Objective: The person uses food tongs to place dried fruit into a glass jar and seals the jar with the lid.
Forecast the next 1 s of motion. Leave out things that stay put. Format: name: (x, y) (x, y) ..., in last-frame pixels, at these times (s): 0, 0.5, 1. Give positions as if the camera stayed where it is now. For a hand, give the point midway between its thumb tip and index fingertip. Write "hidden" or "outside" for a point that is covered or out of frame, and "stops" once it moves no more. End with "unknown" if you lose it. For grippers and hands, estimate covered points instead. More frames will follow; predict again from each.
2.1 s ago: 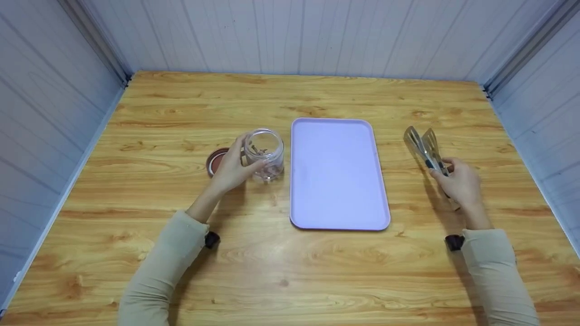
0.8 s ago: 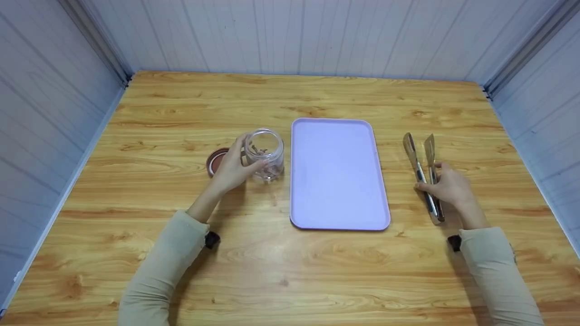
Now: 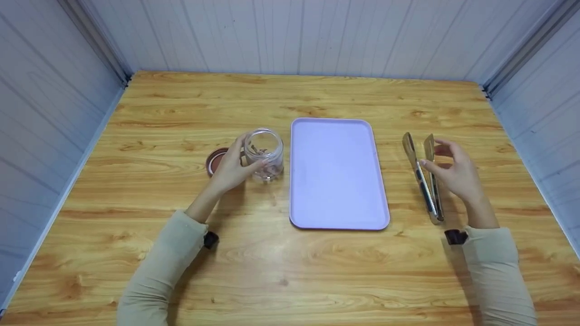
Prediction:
left hand: (256, 144) (244, 145) (223, 148)
right hand: (425, 150) (397, 147) (369, 153)

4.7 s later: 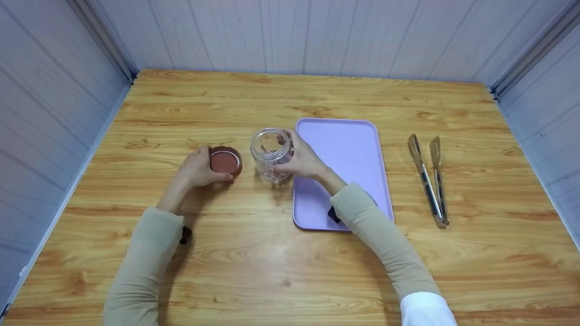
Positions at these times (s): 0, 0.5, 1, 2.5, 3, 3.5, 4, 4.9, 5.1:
clear glass jar: (273, 156) (280, 152) (300, 148) (326, 167) (320, 173) (315, 179) stops
brown jar lid: (224, 162) (225, 155) (223, 147) (234, 152) (260, 166) (280, 176) (288, 179) (293, 181) (294, 182)
left hand: (218, 161) (221, 153) (219, 146) (224, 145) (259, 159) (281, 171) (290, 174) (296, 178) (298, 179)
right hand: (272, 148) (278, 145) (299, 140) (320, 167) (314, 173) (308, 179) (305, 181) stops

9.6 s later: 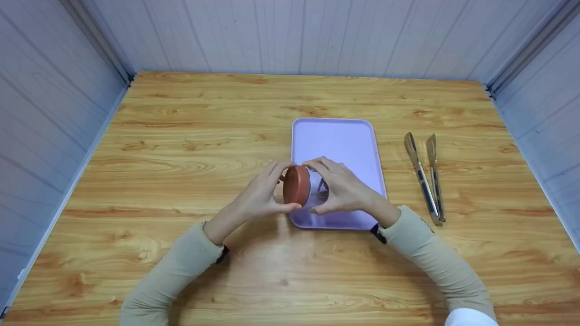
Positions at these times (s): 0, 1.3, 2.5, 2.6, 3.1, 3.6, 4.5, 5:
clear glass jar: (314, 186) (313, 186) (309, 183) (308, 182) (304, 181) (280, 181) (263, 169) (262, 166)
brown jar lid: (296, 187) (295, 185) (293, 180) (292, 180) (287, 178) (269, 171) (256, 160) (256, 157)
left hand: (296, 183) (297, 180) (296, 175) (296, 175) (291, 173) (273, 167) (259, 156) (260, 153)
right hand: (304, 187) (303, 187) (300, 184) (300, 183) (304, 181) (321, 175) (364, 169) (389, 166)

